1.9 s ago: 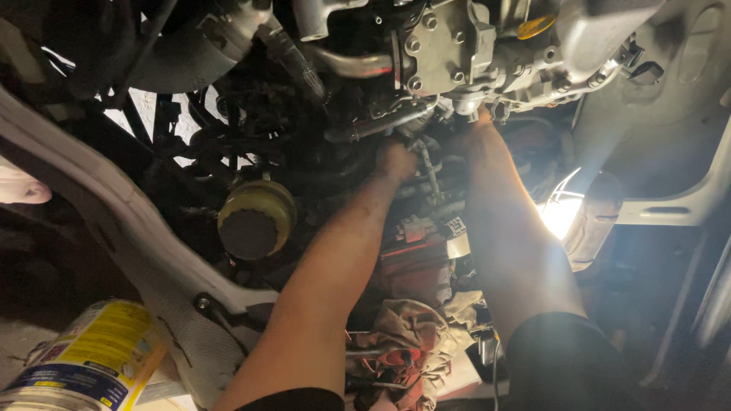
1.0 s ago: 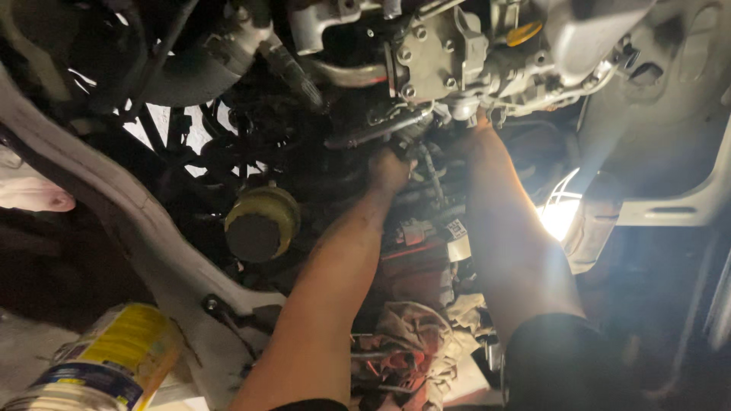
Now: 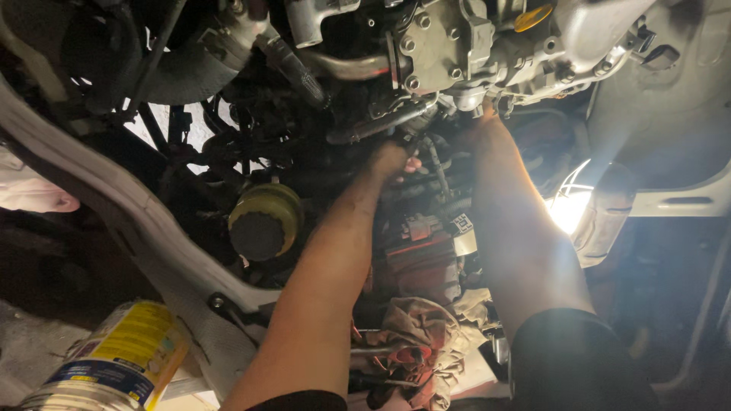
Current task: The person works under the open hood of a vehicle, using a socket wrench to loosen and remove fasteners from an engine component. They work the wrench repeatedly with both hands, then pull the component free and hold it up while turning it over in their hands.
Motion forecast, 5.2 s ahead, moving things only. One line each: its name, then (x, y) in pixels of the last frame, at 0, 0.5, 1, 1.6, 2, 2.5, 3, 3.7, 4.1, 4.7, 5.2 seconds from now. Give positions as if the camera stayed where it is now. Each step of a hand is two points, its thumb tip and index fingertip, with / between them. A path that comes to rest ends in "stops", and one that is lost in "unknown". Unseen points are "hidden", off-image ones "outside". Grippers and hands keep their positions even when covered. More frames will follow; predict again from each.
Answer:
socket wrench: (411, 129) (411, 130) (414, 130) (417, 133) (420, 140) (416, 131) (417, 132) (427, 144) (427, 148) hidden hidden
left hand: (425, 142)/(422, 155) (425, 146)/(415, 141) (427, 154)/(414, 148) (433, 152)/(433, 162) (427, 163)/(425, 164) (430, 146)/(417, 133) (431, 154)/(421, 153) (423, 164)/(421, 157) (428, 174)/(426, 166) (436, 184)/(436, 174) (437, 191)/(437, 180)
right hand: (427, 100)/(434, 76) (427, 95)/(432, 77) (428, 132)/(445, 79) (441, 84)/(440, 75) (470, 73)/(450, 77) (460, 66)/(444, 66) (464, 69)/(441, 71) (467, 72)/(448, 79) (472, 76)/(448, 85) (479, 55)/(448, 59) (472, 41)/(448, 48)

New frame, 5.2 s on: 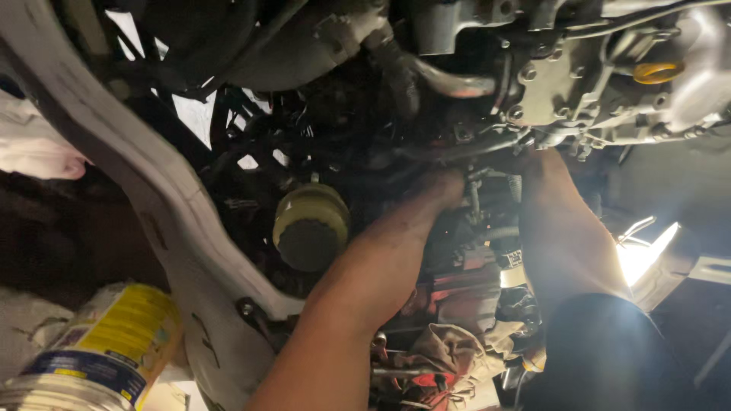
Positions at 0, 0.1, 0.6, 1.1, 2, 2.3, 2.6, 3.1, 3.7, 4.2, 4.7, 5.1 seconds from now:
metal throttle body: hidden hidden (479, 139) (469, 129) (459, 124) (457, 123) (455, 130) (460, 136) (457, 130) (449, 151) (461, 191) (469, 370)
socket wrench: hidden hidden hidden (431, 122) (413, 124) (402, 119) (404, 123) (405, 121) (397, 112) (408, 156) (436, 173) (401, 348)
black gasket: hidden hidden hidden hidden hidden hidden hidden hidden hidden hidden (544, 325) outside
left hand: (457, 206)/(457, 194) (458, 206)/(458, 191) (476, 172)/(455, 158) (479, 127)/(458, 110) (447, 133)/(426, 134) (439, 133)/(420, 135) (431, 135)/(425, 142) (467, 117)/(429, 98) (442, 121)/(409, 112) (420, 199)/(385, 158) (422, 229)/(418, 174) (437, 402)/(447, 327)
right hand: (531, 65)/(501, 66) (532, 66)/(505, 67) (510, 134)/(517, 123) (498, 132)/(502, 119) (478, 149)/(475, 136) (467, 147)/(464, 136) (456, 150)/(454, 149) (437, 157)/(439, 163) (475, 133)/(480, 124) (504, 169)/(497, 163) (539, 333)/(551, 320) outside

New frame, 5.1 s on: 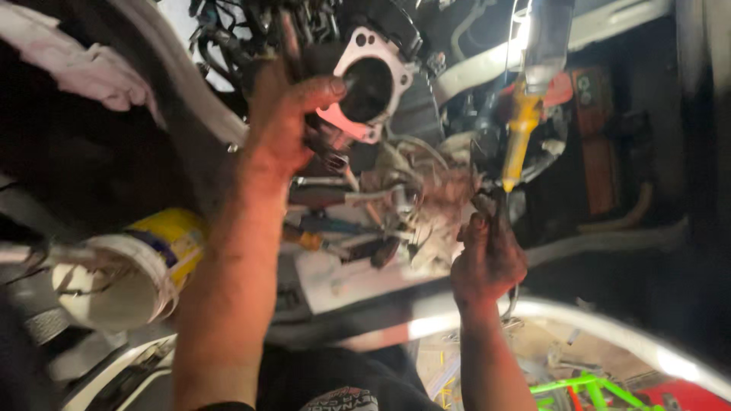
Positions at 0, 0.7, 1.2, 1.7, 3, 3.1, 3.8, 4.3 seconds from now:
metal throttle body: (365, 85) (411, 323) (454, 409) outside outside outside outside (400, 385)
socket wrench: (289, 40) (354, 303) (416, 370) (403, 396) (374, 389) (371, 389) (363, 376) (354, 337)
black gasket: (491, 208) (492, 352) outside hidden hidden hidden hidden hidden
left hand: (334, 91)/(342, 59) (374, 332)/(398, 302) outside/(439, 381) outside outside outside/(401, 410) (384, 387)/(404, 403) (377, 353)/(384, 365)
right hand: (483, 219)/(486, 202) (473, 380)/(465, 364) outside outside outside outside outside outside

